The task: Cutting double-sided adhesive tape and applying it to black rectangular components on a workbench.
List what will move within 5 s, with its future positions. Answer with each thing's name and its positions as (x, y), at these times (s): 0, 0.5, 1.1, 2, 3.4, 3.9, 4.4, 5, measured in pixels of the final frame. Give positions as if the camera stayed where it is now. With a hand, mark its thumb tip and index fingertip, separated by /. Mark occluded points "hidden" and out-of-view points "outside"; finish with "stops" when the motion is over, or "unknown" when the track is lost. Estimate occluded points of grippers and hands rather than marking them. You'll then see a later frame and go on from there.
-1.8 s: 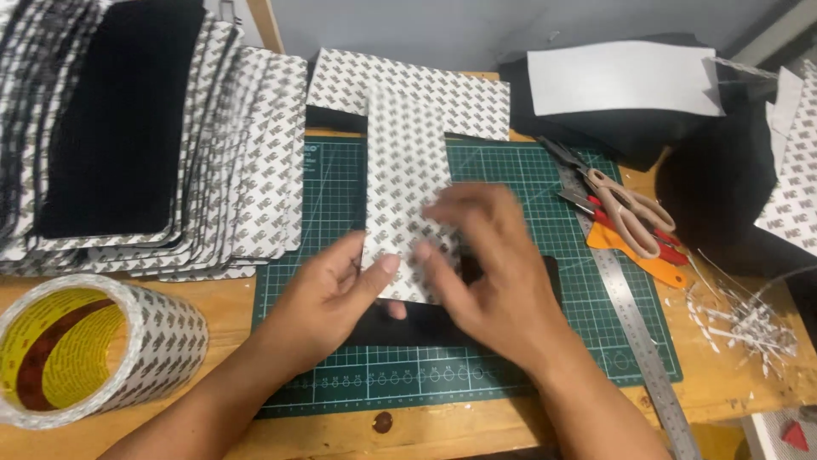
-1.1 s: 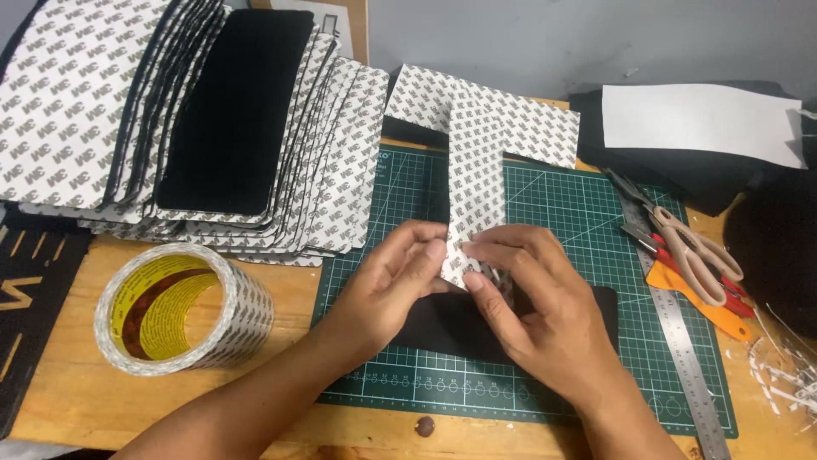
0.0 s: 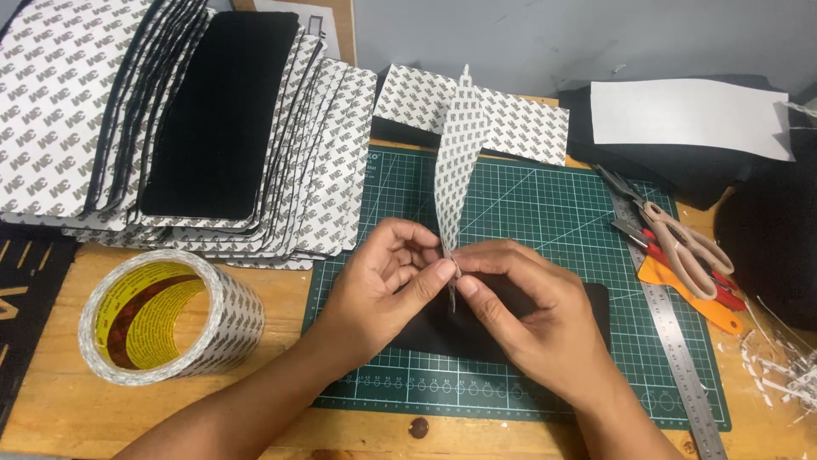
3M double-sided tape strip: (458, 179) (451, 181) (449, 180) (446, 180) (439, 181) stops
left hand: (444, 271)/(436, 247) (445, 273)/(436, 258) (447, 277)/(437, 260) (446, 275)/(437, 259) (446, 277)/(447, 273) (454, 283)/(445, 272) (450, 279)/(449, 272) (444, 271)/(441, 279)

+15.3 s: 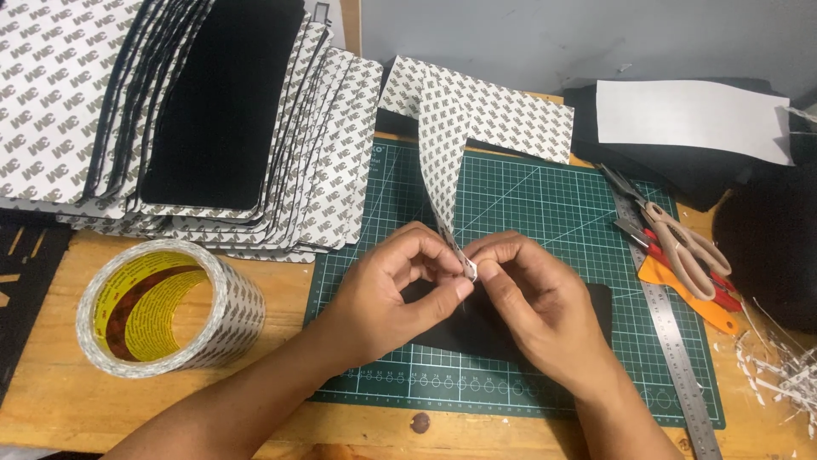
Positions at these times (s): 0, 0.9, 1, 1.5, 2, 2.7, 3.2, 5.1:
3M double-sided tape strip: (442, 176) (443, 176) (444, 176) (441, 177) (450, 178) (467, 177) (480, 205) (457, 223)
tape backing paper: hidden hidden hidden hidden (476, 245) (489, 232) (525, 218) hidden
left hand: (465, 286)/(458, 276) (460, 287)/(455, 273) (461, 288)/(457, 273) (460, 283)/(457, 271) (452, 275)/(448, 268) (446, 264)/(442, 257) (428, 245)/(427, 239) (341, 255)/(338, 229)
right hand: (483, 269)/(469, 271) (489, 266)/(467, 271) (492, 266)/(468, 269) (488, 265)/(481, 259) (500, 249)/(499, 245) (491, 254)/(510, 230) (555, 219)/(565, 183) unknown

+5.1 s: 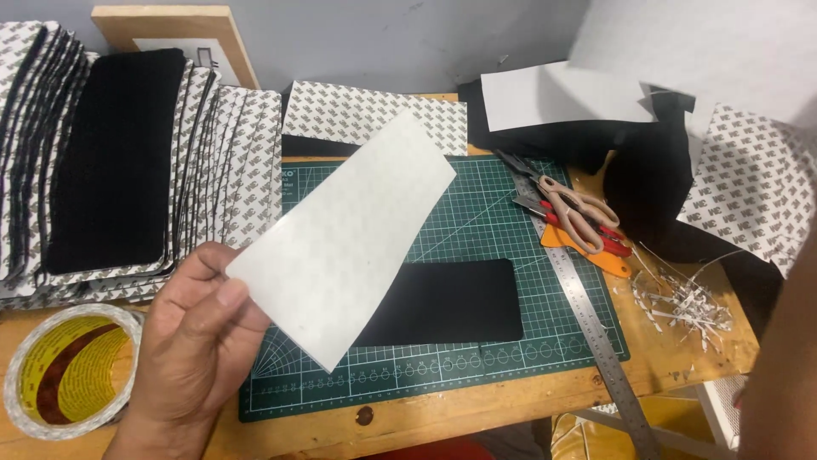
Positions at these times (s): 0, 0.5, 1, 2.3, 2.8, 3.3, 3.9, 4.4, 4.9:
3M double-sided tape strip: (345, 236) (360, 248) (370, 249) hidden (528, 204) (501, 217) (421, 266) (404, 295) (404, 293)
left hand: (237, 287)/(234, 264) (253, 294)/(251, 273) (274, 299)/(270, 283) (356, 331)/(373, 309) (323, 253)/(325, 217) (303, 259)/(318, 252) (275, 307)/(271, 301) (283, 320)/(282, 315) (290, 338)/(292, 334)

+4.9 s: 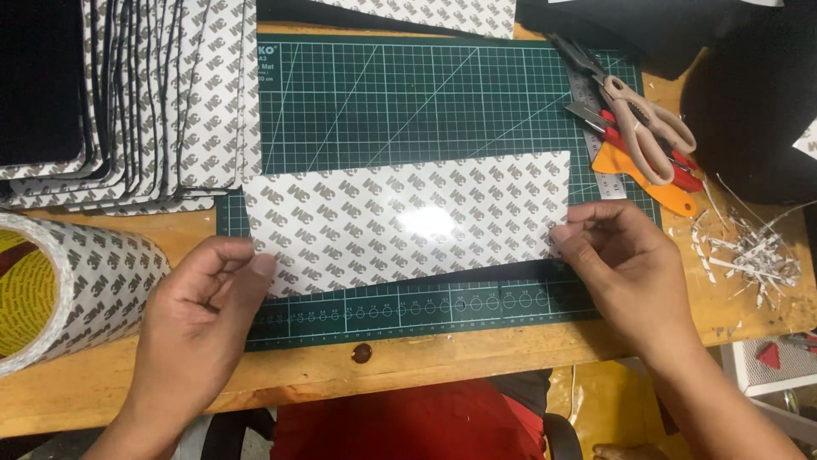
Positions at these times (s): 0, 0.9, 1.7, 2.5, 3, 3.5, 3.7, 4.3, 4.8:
left hand: (266, 267)/(271, 262) (263, 275)/(267, 279) (266, 270)/(267, 260) (277, 267)/(270, 258) (283, 275)/(274, 266) (291, 273)/(276, 271) (287, 274)/(271, 272) (290, 272)/(271, 271) (293, 269)/(277, 269)
right hand: (562, 236)/(569, 214) (560, 239)/(564, 226) (554, 241)/(563, 228) (552, 246)/(563, 229) (558, 251)/(583, 229) (556, 252)/(576, 229) stops

